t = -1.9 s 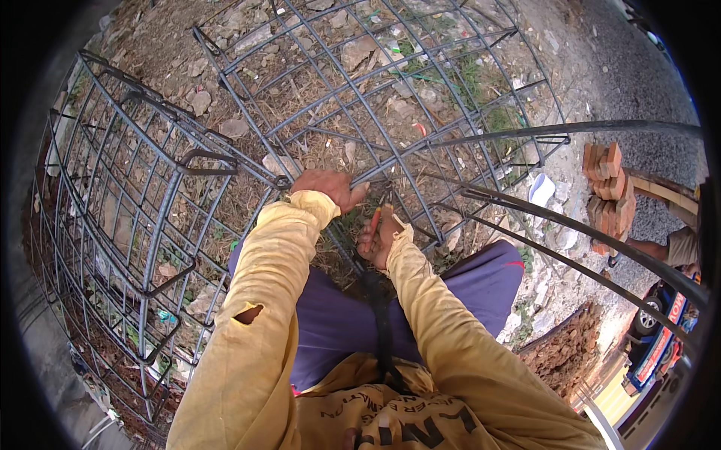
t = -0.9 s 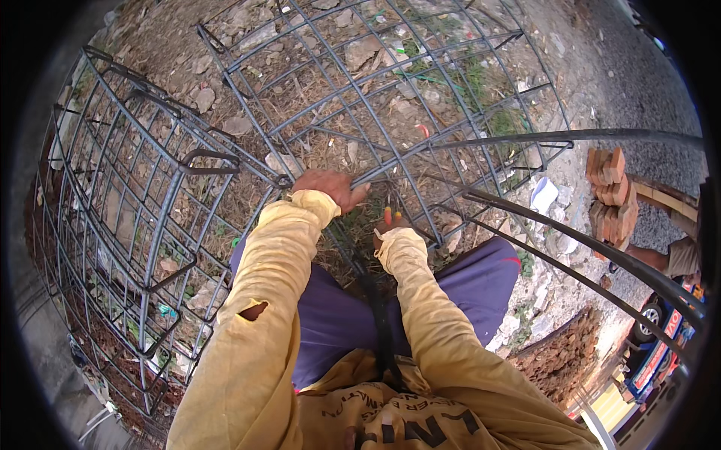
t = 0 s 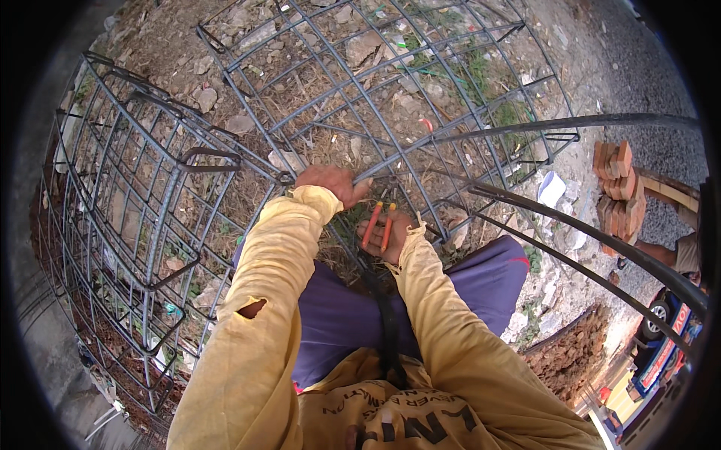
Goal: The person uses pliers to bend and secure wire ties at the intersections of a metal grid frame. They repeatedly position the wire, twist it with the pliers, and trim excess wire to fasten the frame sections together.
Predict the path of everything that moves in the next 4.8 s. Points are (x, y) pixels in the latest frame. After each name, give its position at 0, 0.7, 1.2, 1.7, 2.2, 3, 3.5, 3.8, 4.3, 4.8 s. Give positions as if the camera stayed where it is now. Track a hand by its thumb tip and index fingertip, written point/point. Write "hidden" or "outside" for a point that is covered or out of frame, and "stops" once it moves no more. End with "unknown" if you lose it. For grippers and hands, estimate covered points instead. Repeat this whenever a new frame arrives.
orange-handled pliers: (385, 207) (390, 208) (390, 202) (391, 202) (387, 203) (401, 253) (553, 348) (521, 308) (480, 299) (451, 291)
left hand: (367, 183)/(343, 186) (368, 183)/(343, 189) (368, 183)/(343, 189) (368, 183)/(344, 187) (371, 182)/(344, 192) (379, 176)/(355, 177) (392, 166)/(372, 151) (478, 172)/(468, 150) (526, 188)/(500, 189) (538, 172)/(504, 179)
right hand: (393, 203)/(374, 214) (390, 200)/(380, 214) (396, 207)/(383, 206) (392, 204)/(381, 206) (384, 207)/(378, 210) (408, 280)/(403, 284) (544, 393)/(545, 386) (520, 329)/(523, 330) (451, 310)/(456, 312) (438, 308)/(437, 309)

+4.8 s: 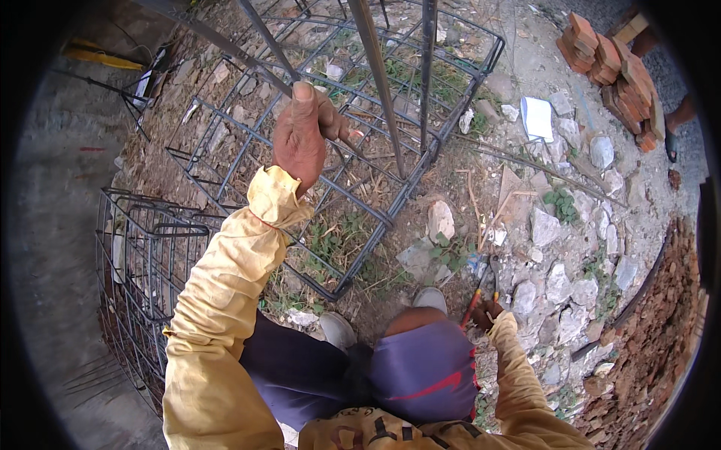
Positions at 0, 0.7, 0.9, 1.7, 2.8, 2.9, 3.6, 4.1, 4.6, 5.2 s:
left hand: (294, 91)/(325, 124) (277, 106)/(314, 135) (277, 108)/(311, 136) (280, 108)/(314, 137) (309, 187)/(309, 190) (339, 274)/(346, 280) outside (466, 425)/(444, 415) (646, 354)/(626, 348) (641, 317)/(619, 312)
right hand: (474, 314)/(477, 317) (503, 281)/(511, 258) (517, 276)/(531, 249) (464, 274)/(477, 255) (421, 337)/(419, 326) (415, 366)/(413, 353) outside (576, 422)/(560, 414) (672, 349)/(660, 349) (681, 335)/(669, 338)

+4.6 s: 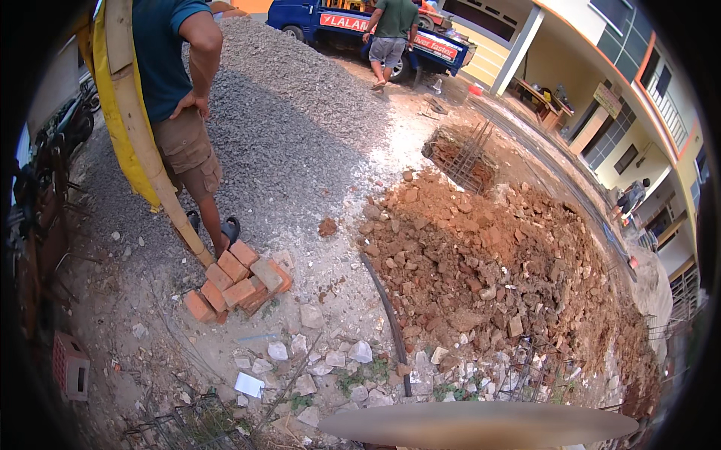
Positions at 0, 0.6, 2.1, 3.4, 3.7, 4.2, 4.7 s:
rebar grid frame with upright bars: (203, 433) (203, 433) (203, 433) outside outside stops
pair of long bent rebar rods: (287, 386) (287, 386) (291, 400) (290, 408) (300, 408) (308, 423) (313, 426)
left hand: outside outside outside (229, 446)/outside outside outside outside
right hand: (357, 446)/(357, 446) (357, 434)/(360, 434) (304, 379)/(296, 376) (308, 377)/(310, 373) (332, 364)/(337, 361) (348, 388)/(354, 384) (362, 383)/(373, 381)

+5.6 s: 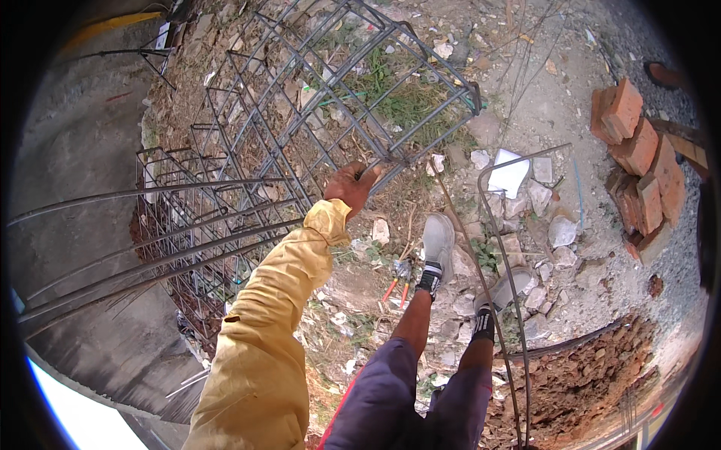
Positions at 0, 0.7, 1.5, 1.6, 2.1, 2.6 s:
rebar grid frame with upright bars: (332, 107) (329, 118) (282, 153) stops
pair of long bent rebar rods: (501, 298) (513, 306) (550, 398) (542, 403) outside outside
left hand: (379, 171)/(366, 182) (420, 197)/(403, 175) (516, 409)/(537, 381) (511, 415)/(525, 384) (460, 447)/(449, 430) (434, 406)/(427, 406)
right hand: outside/(520, 449) outside outside outside unknown

